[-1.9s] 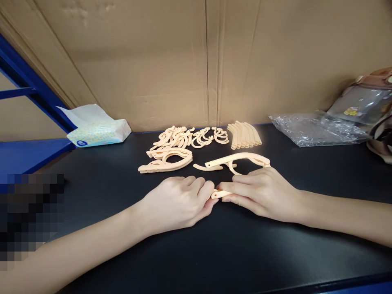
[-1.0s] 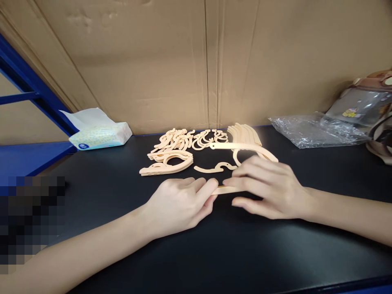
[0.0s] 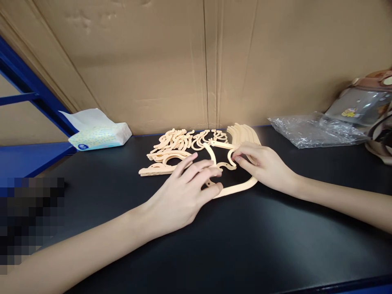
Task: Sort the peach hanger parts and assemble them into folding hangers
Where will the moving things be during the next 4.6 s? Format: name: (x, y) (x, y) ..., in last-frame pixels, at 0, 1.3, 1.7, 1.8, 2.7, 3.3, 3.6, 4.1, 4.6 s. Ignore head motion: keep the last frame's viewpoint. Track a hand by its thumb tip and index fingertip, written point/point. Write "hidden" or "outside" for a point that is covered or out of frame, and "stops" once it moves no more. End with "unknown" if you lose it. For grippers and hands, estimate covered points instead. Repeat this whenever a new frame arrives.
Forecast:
peach folding hanger: (242, 170) (233, 168) (229, 173) (231, 176) (225, 197) (221, 207) (222, 204) (211, 199) (211, 186)
small peach hanger end piece: (220, 166) (220, 166) (220, 166) (220, 166) (220, 166) (220, 166) (218, 167) (231, 172) (251, 187)
left hand: (201, 189)/(217, 189) (206, 187)/(221, 178) (205, 175)/(209, 158) (203, 173)/(206, 156) (214, 190)/(208, 181) (200, 189)/(201, 190) (208, 186)/(206, 182) (206, 181)/(214, 179) (207, 175)/(213, 177)
right hand: (237, 158)/(234, 163) (235, 166)/(228, 167) (234, 186)/(228, 177) (233, 194)/(231, 179) (234, 245)/(229, 195) (229, 221)/(256, 210) (231, 173)/(228, 174) (240, 179)/(236, 185) (252, 188)/(253, 193)

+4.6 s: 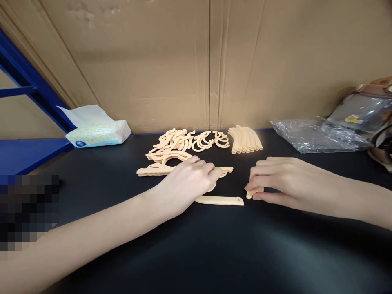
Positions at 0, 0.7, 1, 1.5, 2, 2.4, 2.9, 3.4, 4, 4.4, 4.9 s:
peach folding hanger: (211, 189) (212, 184) (214, 180) (214, 180) (216, 182) (217, 182) (220, 183) (223, 188) (222, 202) (227, 211) (223, 200)
small peach hanger end piece: (253, 192) (246, 181) (246, 181) (244, 181) (245, 184) (249, 186) (250, 192) (259, 199) (235, 194) (237, 216) (236, 207)
left hand: (208, 178)/(214, 180) (231, 195)/(225, 198) (229, 188)/(223, 193) (230, 188)/(222, 191) (231, 191)/(226, 192) (232, 194)/(225, 201) (233, 196)/(225, 204) (232, 192)/(227, 192) (220, 178)/(224, 173) (223, 184)/(222, 175) (228, 197)/(226, 185)
right hand: (254, 193)/(255, 198) (249, 186)/(247, 190) (247, 184)/(238, 189) (245, 183)/(235, 186) (240, 188)/(239, 194) (241, 191)/(250, 198) (245, 193)/(255, 197) (256, 200)/(261, 206) (264, 207)/(256, 222) (257, 233)/(256, 230) (255, 200)/(244, 203)

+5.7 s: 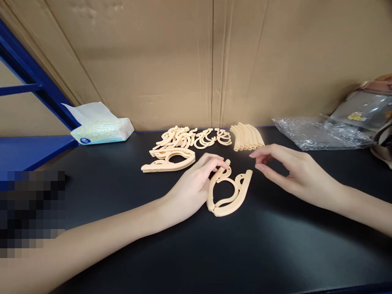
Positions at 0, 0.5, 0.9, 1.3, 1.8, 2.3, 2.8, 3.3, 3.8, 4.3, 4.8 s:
peach folding hanger: (228, 191) (236, 186) (237, 183) (239, 181) (241, 174) (240, 175) (231, 171) (167, 150) (171, 155) stops
small peach hanger end piece: (236, 189) (237, 171) hidden hidden hidden hidden hidden hidden hidden hidden hidden
left hand: (215, 175)/(231, 173) (216, 184)/(229, 167) (233, 202)/(231, 166) (236, 202)/(233, 168) (234, 194)/(234, 160) (235, 195)/(235, 161) (218, 188)/(225, 148) (163, 162)/(165, 135) (168, 164)/(170, 141) stops
right hand: (260, 170)/(250, 161) (252, 192)/(240, 170) (250, 207)/(232, 163) (250, 197)/(239, 160) (256, 166)/(268, 179) (256, 167)/(265, 180) (259, 165)/(256, 184) (253, 175)/(247, 190) (252, 180)/(248, 192) stops

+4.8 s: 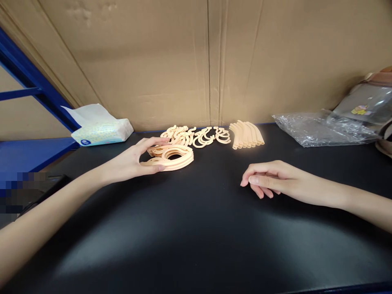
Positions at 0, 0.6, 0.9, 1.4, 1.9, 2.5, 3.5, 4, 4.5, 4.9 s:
curved peach hanger arm: hidden hidden hidden hidden hidden (257, 134) (257, 134) (258, 133) (259, 129) (260, 125)
curved peach hanger arm: hidden hidden hidden hidden hidden (253, 134) (253, 134) (255, 133) (256, 130) (257, 122)
left hand: (167, 166)/(170, 142) (160, 170)/(166, 138) (150, 171)/(154, 137) (152, 169)/(154, 140) (191, 179)/(195, 147) (226, 206)/(233, 180) (224, 206)/(232, 181) (223, 206)/(232, 181) (223, 205)/(232, 181) (212, 183)/(216, 163)
right hand: (248, 179)/(246, 192) (248, 180)/(246, 193) (248, 180)/(246, 192) (248, 181)/(246, 193) (245, 181)/(243, 192) (257, 126)/(258, 126) (249, 125)/(254, 124) (249, 129)/(255, 125) (258, 126)/(257, 124) (257, 123)/(253, 119)

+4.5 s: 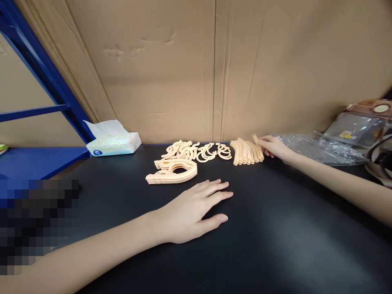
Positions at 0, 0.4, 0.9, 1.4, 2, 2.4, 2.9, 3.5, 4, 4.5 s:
curved peach hanger arm: (258, 147) (258, 145) (229, 188) (232, 190) (229, 183) (233, 185) stops
curved peach hanger arm: (256, 148) (256, 141) (226, 174) (227, 176) (229, 178) stops
left hand: (227, 219)/(234, 195) (216, 197)/(220, 178) (213, 194)/(219, 189) (214, 194)/(216, 198) (218, 200)/(222, 189) (218, 201)/(223, 189) (216, 199)/(225, 187) (216, 199)/(224, 188) (188, 149)/(184, 149) (188, 153)/(172, 150)
right hand: (257, 144)/(256, 142) (256, 142)/(253, 138) (231, 176)/(227, 173) (230, 176)/(227, 176) (233, 191)/(226, 180) (234, 190)/(226, 180) (233, 188)/(227, 181) (233, 188)/(228, 180) (228, 147)/(230, 149) (225, 150)/(227, 153)

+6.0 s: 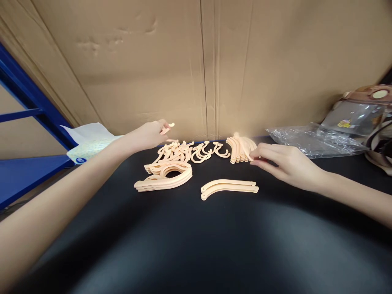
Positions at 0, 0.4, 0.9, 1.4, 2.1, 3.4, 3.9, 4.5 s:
peach hanger hook: (246, 150) (236, 171) (240, 175) (241, 175) (239, 175) (257, 176) (254, 176) (254, 176)
small peach hanger end piece: (168, 127) (220, 125) (231, 158) (236, 161) (224, 162) (223, 167) (226, 168) (226, 169)
left hand: (168, 138)/(169, 130) (215, 133)/(214, 138) (227, 169)/(229, 159) (234, 167)/(240, 153) (218, 166)/(221, 157) (215, 170)/(219, 170) (216, 172)/(220, 171) (215, 172)/(223, 172)
right hand: (255, 162)/(252, 164) (252, 171)/(247, 175) (250, 164)/(242, 151) (245, 164)/(240, 161) (241, 167)/(236, 158) (258, 180)/(253, 178) (257, 176)/(255, 180) (258, 175)/(257, 180)

